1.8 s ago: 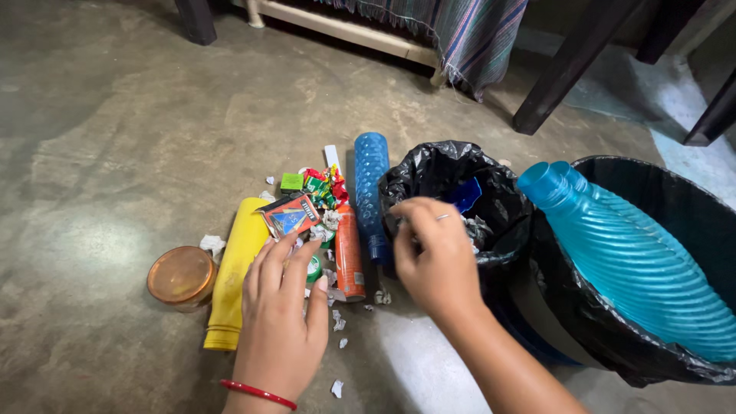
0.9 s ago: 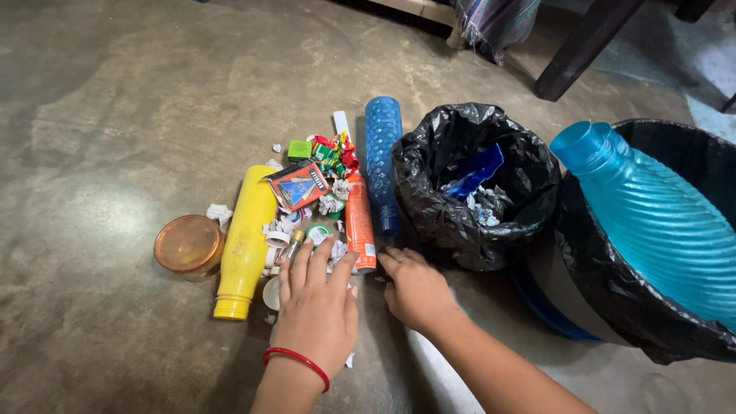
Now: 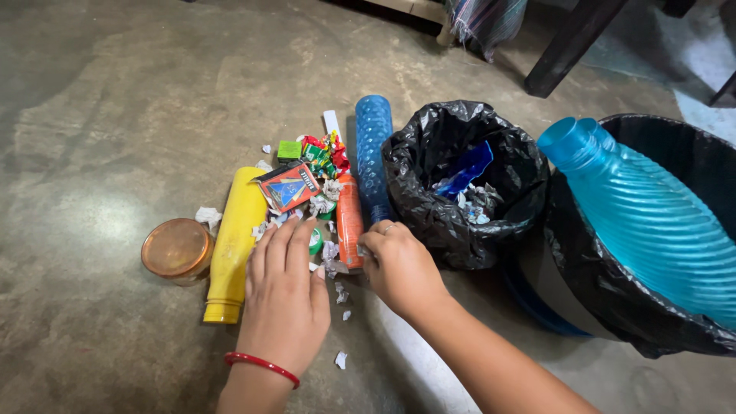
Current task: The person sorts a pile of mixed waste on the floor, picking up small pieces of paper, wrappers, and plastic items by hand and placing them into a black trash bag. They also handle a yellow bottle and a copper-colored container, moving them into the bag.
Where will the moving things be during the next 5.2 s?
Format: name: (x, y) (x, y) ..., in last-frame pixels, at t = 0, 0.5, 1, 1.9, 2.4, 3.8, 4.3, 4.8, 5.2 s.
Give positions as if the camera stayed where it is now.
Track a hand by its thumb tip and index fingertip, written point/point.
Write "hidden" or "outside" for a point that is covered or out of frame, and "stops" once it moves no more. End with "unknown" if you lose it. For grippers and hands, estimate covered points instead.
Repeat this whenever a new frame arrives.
green bottle cap: (315, 240) (315, 240) (315, 240) (315, 240) (315, 240) (307, 238) (434, 204) outside outside
crumpled grey paper scrap: (362, 250) (395, 174) (460, 182) hidden hidden hidden hidden hidden hidden
left hand: (317, 275)/(308, 222) (312, 259)/(295, 200) (298, 258)/(282, 193) (300, 271)/(295, 225) (302, 275)/(295, 229) (300, 275)/(288, 225) (374, 276)/(364, 212) (536, 283)/(549, 209) (609, 290)/(631, 217)
right hand: (368, 258)/(363, 246) (393, 195)/(392, 183) (445, 185)/(455, 167) (375, 239)/(372, 219) (334, 275)/(317, 238) (322, 251)/(306, 223) (439, 231)/(437, 193) outside outside

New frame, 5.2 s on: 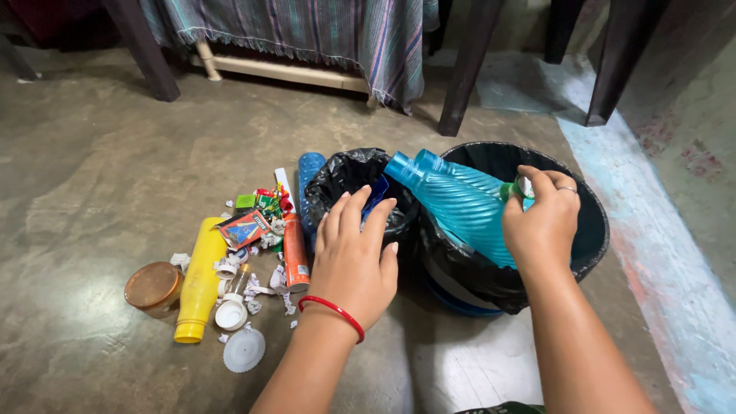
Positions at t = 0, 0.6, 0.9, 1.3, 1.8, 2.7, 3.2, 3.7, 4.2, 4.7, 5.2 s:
crumpled white paper piece: (277, 277) (277, 277) (277, 277) (277, 277) (277, 277) (265, 290) (306, 191) (353, 196) hidden hidden hidden
left hand: (393, 248)/(389, 201) (367, 260)/(363, 213) (296, 278)/(285, 231) (222, 321)/(212, 275) (206, 322)/(202, 275) (213, 317)/(210, 272) (206, 295)/(192, 249) (213, 299)/(200, 254) (210, 312)/(209, 266) (206, 320)/(209, 275) (206, 321)/(211, 285)
right hand: (514, 193)/(520, 171) (468, 196)/(502, 161) (357, 252)/(367, 208) (303, 320)/(293, 279) (279, 330)/(271, 296) (260, 312)/(256, 276) (290, 256)/(300, 211) (338, 252)/(351, 208) (293, 266)/(287, 223) (252, 326)/(242, 303) (234, 346)/(230, 329)

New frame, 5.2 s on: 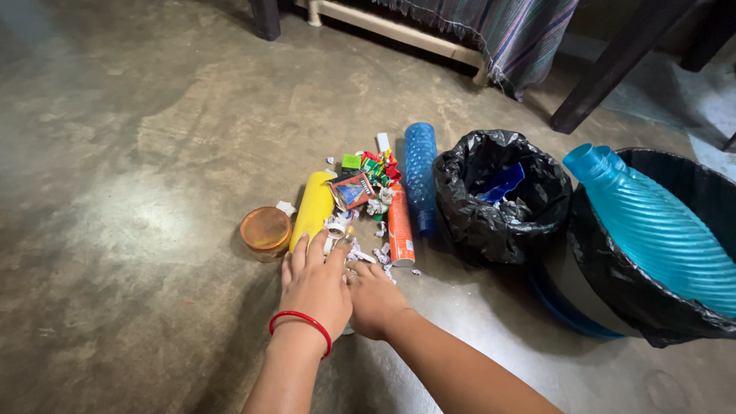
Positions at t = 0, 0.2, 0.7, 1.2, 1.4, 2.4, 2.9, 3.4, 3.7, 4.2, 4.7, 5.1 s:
small white plastic jar: hidden hidden (354, 257) (454, 208) (535, 195) (618, 226) (624, 232) (622, 236) stops
left hand: (341, 279)/(347, 243) (341, 279)/(347, 244) (342, 279)/(348, 238) (400, 275)/(405, 227) (456, 265)/(463, 213) (652, 278)/(679, 227) (626, 283)/(647, 238) (526, 278)/(542, 229) (451, 291)/(463, 242) (383, 318)/(388, 265) (361, 331)/(367, 278) (359, 330)/(362, 278)
right hand: (349, 306)/(341, 288) (357, 312)/(351, 296) (356, 290)/(349, 275) (444, 268)/(444, 227) (513, 254)/(521, 215) (591, 258)/(605, 247) (588, 251)/(610, 243) (605, 247)/(623, 227) (520, 279)/(529, 241) (415, 337)/(410, 284) (397, 348)/(373, 320) (395, 348)/(373, 327)

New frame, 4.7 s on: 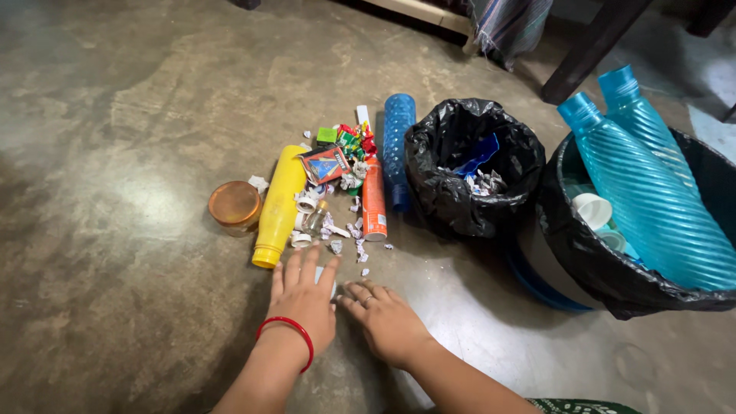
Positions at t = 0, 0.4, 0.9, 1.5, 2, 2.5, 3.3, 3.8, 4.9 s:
left hand: (329, 307)/(336, 255) (326, 306)/(331, 254) (326, 291)/(331, 237) (312, 232)/(306, 185) (318, 236)/(313, 194) (318, 249)/(315, 206) (322, 260)/(324, 219) (321, 259)/(319, 222) (328, 217)/(306, 159)
right hand: (368, 324)/(344, 297) (366, 324)/(346, 304) (367, 313)/(361, 304) (405, 211)/(436, 151) (420, 211)/(445, 156) (377, 244)/(372, 211) (353, 294)/(361, 263) (353, 276)/(357, 245) (419, 211)/(454, 159)

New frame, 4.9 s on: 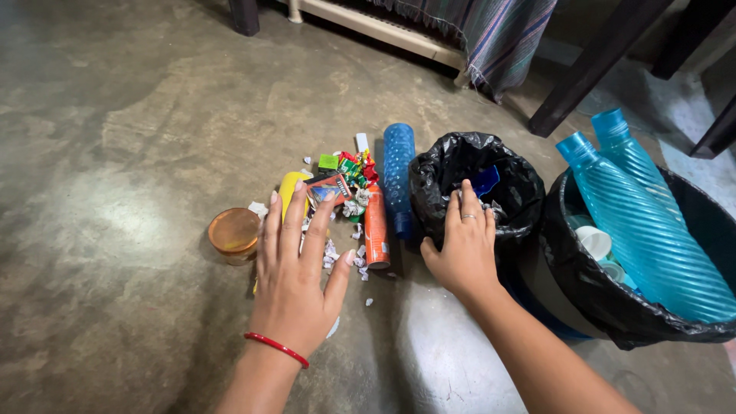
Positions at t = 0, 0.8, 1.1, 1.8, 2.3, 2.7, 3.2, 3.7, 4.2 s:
left hand: (348, 254)/(329, 197) (345, 270)/(331, 214) (345, 300)/(344, 244) (343, 307)/(344, 254) (343, 306)/(343, 254) (339, 286)/(331, 235) (336, 271)/(323, 222) (338, 274)/(325, 225) (335, 284)/(326, 234)
right hand: (427, 243)/(460, 193) (402, 272)/(415, 218) (383, 302)/(373, 267) (378, 333)/(364, 314) (382, 304)/(376, 298) (400, 255)/(403, 228) (434, 230)/(468, 187) (433, 235)/(469, 188) (399, 267)/(405, 220)

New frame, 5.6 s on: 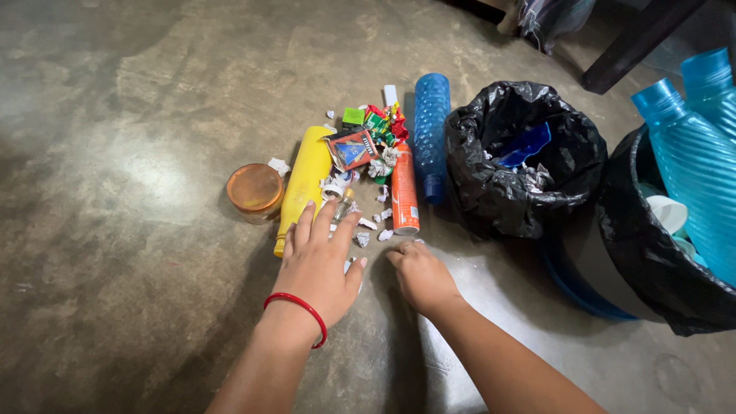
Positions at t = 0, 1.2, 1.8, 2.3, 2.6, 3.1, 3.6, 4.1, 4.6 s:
left hand: (360, 262)/(356, 209) (356, 229)/(340, 171) (361, 233)/(346, 178) (363, 239)/(350, 189) (362, 244)/(351, 192) (361, 251)/(351, 202) (360, 254)/(350, 208) (358, 255)/(348, 208) (354, 231)/(342, 182)
right hand: (406, 269)/(391, 258) (506, 158)/(500, 146) (491, 179)/(484, 162) (444, 223)/(438, 200) (424, 251)/(421, 227) (434, 276)/(415, 244) (436, 274)/(415, 253) (430, 269)/(422, 263) (440, 208)/(439, 190)

